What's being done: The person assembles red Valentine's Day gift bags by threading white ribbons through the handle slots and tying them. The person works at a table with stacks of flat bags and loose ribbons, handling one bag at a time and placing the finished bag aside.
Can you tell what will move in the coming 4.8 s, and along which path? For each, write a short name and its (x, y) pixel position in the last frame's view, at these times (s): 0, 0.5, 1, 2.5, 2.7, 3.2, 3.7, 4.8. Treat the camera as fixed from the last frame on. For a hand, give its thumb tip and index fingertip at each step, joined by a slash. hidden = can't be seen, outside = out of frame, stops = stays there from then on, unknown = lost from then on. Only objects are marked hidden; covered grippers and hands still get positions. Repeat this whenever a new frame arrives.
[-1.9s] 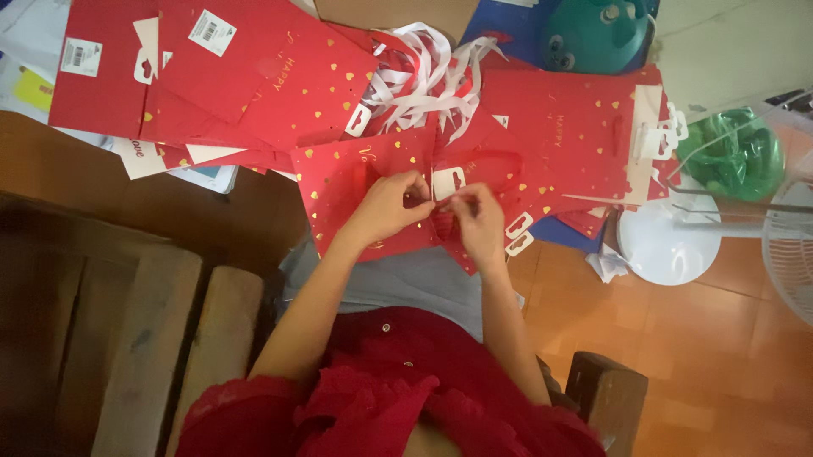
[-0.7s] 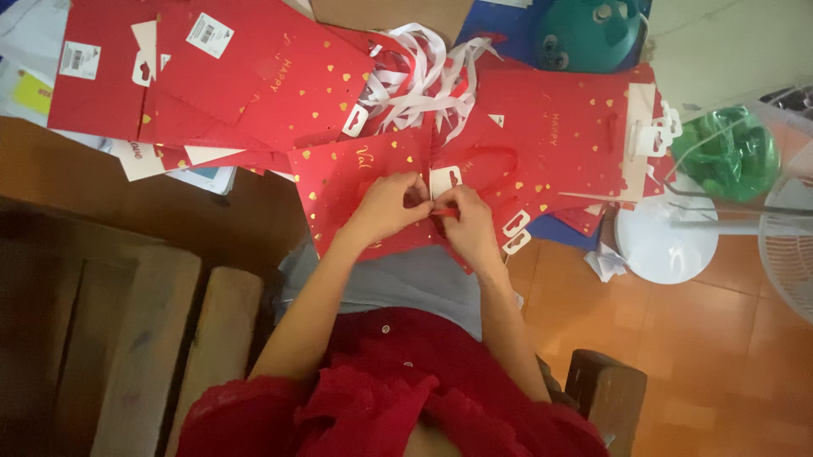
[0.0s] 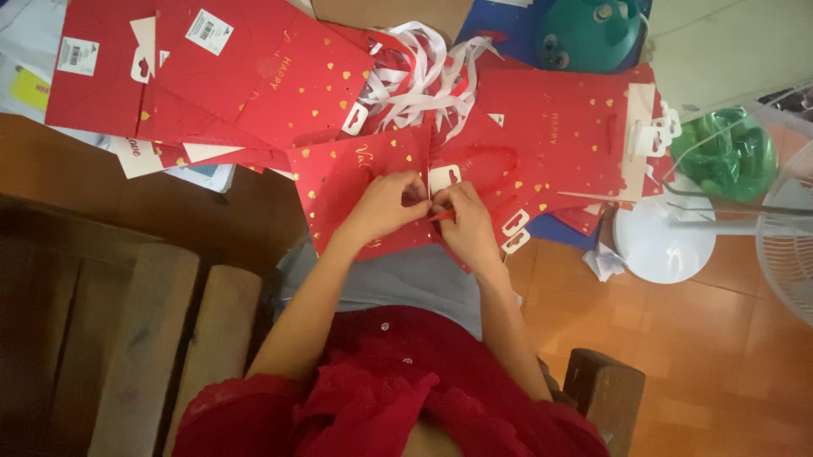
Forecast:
red ribbon handle: (443, 216) (443, 216) (444, 209) (418, 203) (418, 202) (415, 203) stops

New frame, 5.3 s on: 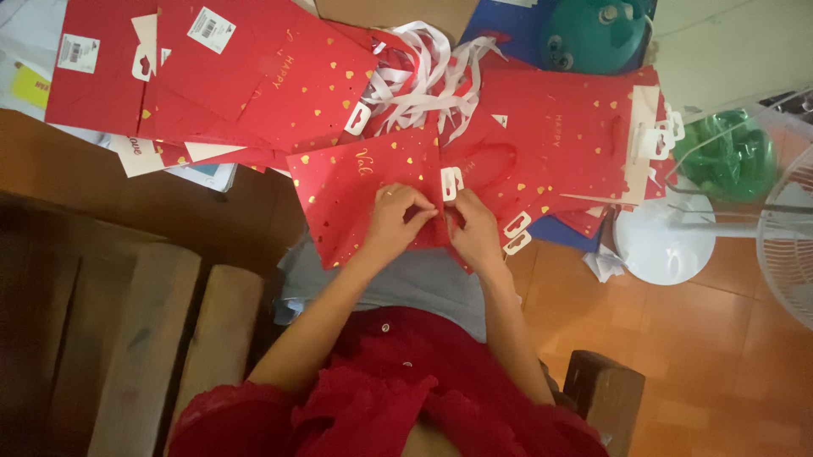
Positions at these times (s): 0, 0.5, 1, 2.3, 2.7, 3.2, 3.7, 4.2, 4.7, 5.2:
red gift bag with gold hearts: (367, 194) (365, 195) (362, 193) (393, 142) (399, 156) (389, 157) stops
red ribbon handle: (414, 211) (407, 162) (396, 156) hidden hidden (438, 249) (434, 251) (437, 253) (430, 253) (428, 251)
red ribbon: hidden hidden (440, 97) (469, 203) (464, 204) (447, 214) (435, 212) (440, 217) (430, 216) (429, 218)
left hand: (434, 212)/(426, 209) (431, 204)/(420, 196) (424, 203)/(416, 188) (449, 196)/(449, 186) (451, 189)/(450, 178) (460, 188)/(435, 186) (445, 185)/(436, 188) (452, 199)/(441, 181) (437, 194)/(436, 187) (438, 188)/(437, 180)
right hand: (448, 215)/(447, 203) (459, 196)/(461, 191) (451, 102)/(466, 57) (475, 187)/(467, 187) (463, 186)/(458, 171) (456, 210)/(446, 190) (471, 199)/(452, 178) (456, 192)/(451, 178) (456, 193)/(450, 181) (457, 189)/(453, 173)

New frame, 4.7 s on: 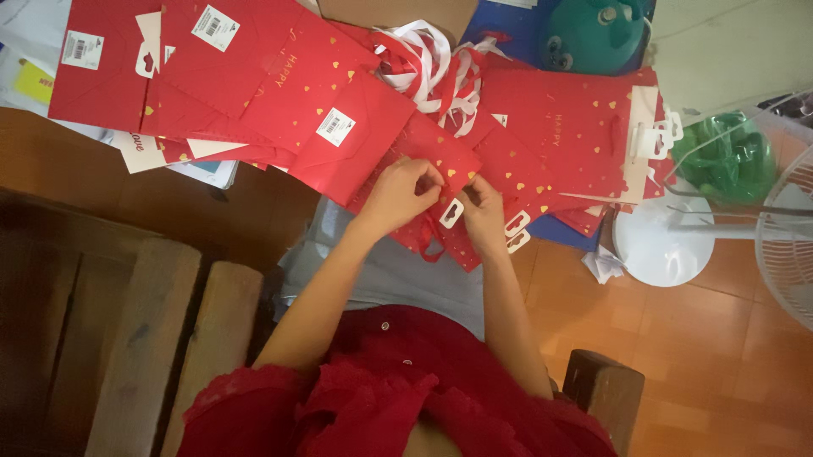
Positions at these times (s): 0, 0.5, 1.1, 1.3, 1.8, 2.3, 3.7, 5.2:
red ribbon: (429, 213) (428, 215) (428, 211) (429, 215) (427, 211) (432, 204) (444, 187) (432, 209)
left hand: (437, 190)/(436, 184) (437, 185)/(436, 177) (441, 182)/(437, 176) (444, 188)/(433, 180) (440, 181)/(429, 180) (432, 174)/(424, 174) (445, 196)/(446, 173) (429, 189)/(436, 177)
right hand: (455, 190)/(449, 178) (456, 186)/(452, 171) (457, 186)/(452, 172) (452, 186)/(447, 181) (457, 182)/(451, 180) (477, 170)/(467, 170) (471, 207)/(476, 200) (438, 194)/(442, 182)

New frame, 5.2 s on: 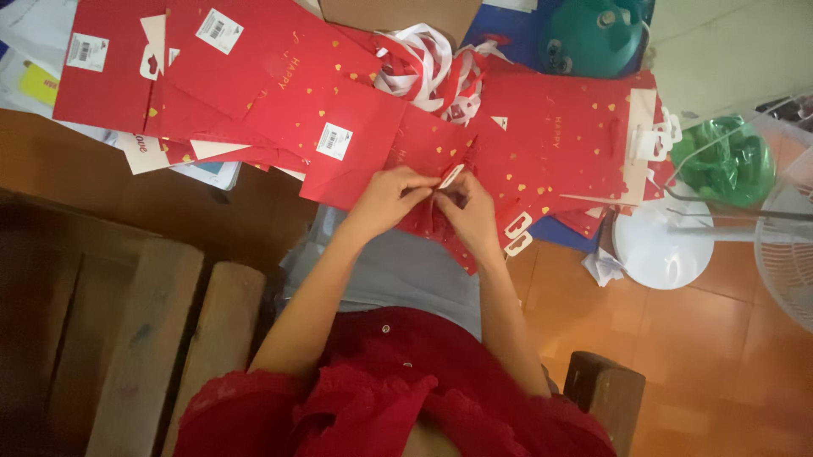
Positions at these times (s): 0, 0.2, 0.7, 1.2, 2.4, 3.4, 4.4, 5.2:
red ribbon: (431, 209) (431, 211) (450, 166) (430, 161) (423, 166) (420, 169) (422, 172) (414, 163)
left hand: (428, 190)/(436, 178) (432, 191)/(435, 177) (451, 164)/(450, 157) (440, 159)/(438, 157) (432, 163)/(427, 159) (434, 162)/(427, 160) (443, 170)/(434, 160) (433, 157)/(425, 155)
right hand: (437, 195)/(441, 183) (441, 191)/(445, 182) (462, 182)/(482, 151) (453, 178)/(456, 165) (450, 179)/(449, 167) stops

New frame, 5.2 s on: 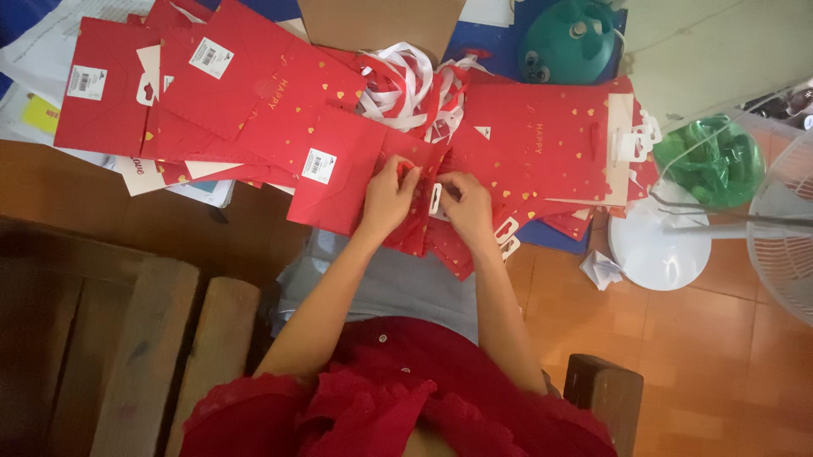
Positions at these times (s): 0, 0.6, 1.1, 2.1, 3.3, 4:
red ribbon: (404, 171) (404, 168) (413, 170) (367, 168) (365, 174) (368, 175)
left hand: (423, 165)/(414, 163) (422, 163)/(414, 164) (431, 173)/(424, 166) (356, 154)/(344, 117) (410, 217)/(401, 205) (415, 218)/(401, 210)
right hand: (438, 189)/(438, 177) (437, 189)/(436, 176) (443, 181)/(442, 172) (431, 181)/(434, 175) (443, 209)/(450, 185) (426, 217)/(423, 198)

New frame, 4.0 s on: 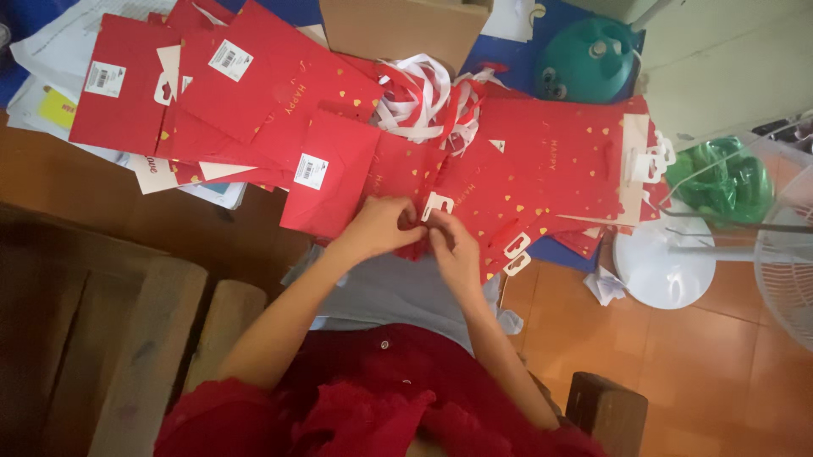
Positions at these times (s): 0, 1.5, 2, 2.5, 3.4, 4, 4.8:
red ribbon: (379, 185) (381, 187) (381, 186) (439, 214) (437, 221) (442, 219) (447, 215)
right hand: (435, 230)/(432, 211) (426, 229)/(432, 221) (426, 224)/(428, 214) (431, 219)/(437, 205) (427, 219)/(430, 212) (432, 213)/(436, 207) (433, 209)/(436, 205)

